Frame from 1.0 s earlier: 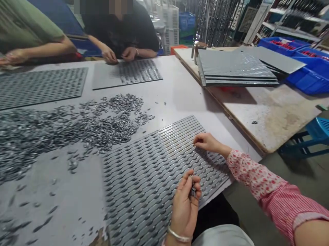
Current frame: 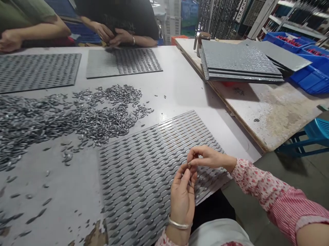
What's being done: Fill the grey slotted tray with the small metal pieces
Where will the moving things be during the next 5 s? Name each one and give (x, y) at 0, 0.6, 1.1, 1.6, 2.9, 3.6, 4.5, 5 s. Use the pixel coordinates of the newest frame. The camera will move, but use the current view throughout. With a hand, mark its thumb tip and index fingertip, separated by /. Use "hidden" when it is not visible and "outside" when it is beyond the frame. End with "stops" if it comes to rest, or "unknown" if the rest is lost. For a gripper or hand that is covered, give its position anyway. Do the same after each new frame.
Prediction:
handful of small metal pieces: (189, 182) (190, 184) (191, 183) (194, 178) (196, 180) stops
left hand: (188, 171)/(186, 166) (189, 173)/(189, 168) (190, 171)/(189, 169) (193, 167)/(194, 164) (194, 166)/(196, 168) (197, 172)/(197, 166) (195, 171)/(194, 167) (194, 168)/(192, 165)
right hand: (191, 162)/(191, 161) (189, 146)/(189, 146) (189, 144)/(189, 146) (198, 156)/(197, 156) (200, 167)/(198, 166) (208, 133)/(208, 133) (211, 137)/(213, 138) (197, 165)/(196, 163)

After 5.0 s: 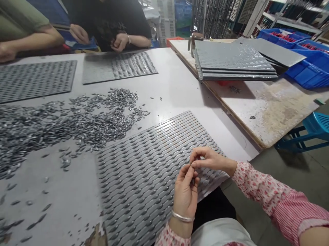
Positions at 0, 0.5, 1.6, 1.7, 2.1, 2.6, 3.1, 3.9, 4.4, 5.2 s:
handful of small metal pieces: (192, 181) (179, 183) (182, 181) (182, 181) (181, 182) (184, 175) (182, 182) (187, 180) (187, 179) (187, 182)
left hand: (191, 168)/(188, 165) (177, 175)/(179, 171) (179, 173)/(179, 169) (180, 173)/(179, 168) (179, 172)/(178, 169) (181, 171)/(181, 164) (180, 169)/(182, 168) (185, 170)/(186, 170) stops
right hand: (193, 165)/(192, 163) (171, 151)/(170, 152) (179, 145)/(178, 147) (177, 147)/(177, 148) (177, 147)/(178, 147) (183, 144)/(185, 146) (184, 142)/(186, 142) (193, 136)/(193, 137) (190, 137)/(192, 138) (186, 146)/(187, 145)

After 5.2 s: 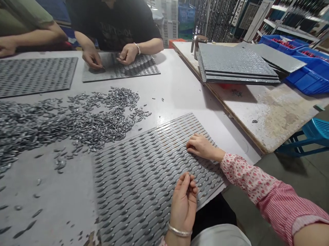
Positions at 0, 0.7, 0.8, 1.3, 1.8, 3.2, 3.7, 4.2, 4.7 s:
handful of small metal pieces: (189, 188) (191, 184) (192, 184) (192, 183) (188, 183) (193, 184) (192, 180) (194, 179) (188, 184)
left hand: (188, 177)/(188, 175) (190, 175)/(190, 172) (191, 175)/(191, 171) (192, 173)/(192, 171) (188, 178)/(188, 171) (193, 173)/(192, 170) (192, 174)/(193, 167) (192, 175)/(193, 169) (185, 172)/(187, 172)
right hand: (187, 150)/(189, 149) (252, 119)/(251, 120) (248, 121)/(248, 121) (193, 170)/(194, 171) (186, 148)/(189, 147) (198, 136)/(201, 136) (202, 145)/(202, 146) (205, 133)/(204, 134) (190, 170)/(189, 169)

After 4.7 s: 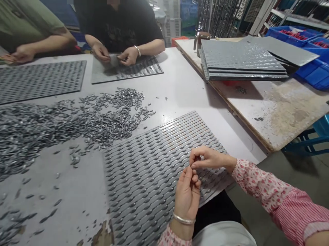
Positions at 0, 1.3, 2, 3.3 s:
handful of small metal pieces: (192, 180) (180, 183) (178, 185) hidden
left hand: (189, 168)/(190, 169) (176, 172)/(175, 170) (170, 174)/(174, 168) (145, 169)/(147, 164)
right hand: (193, 167)/(192, 165) (178, 165)/(181, 166) (180, 146)/(182, 147) (201, 127)/(202, 128)

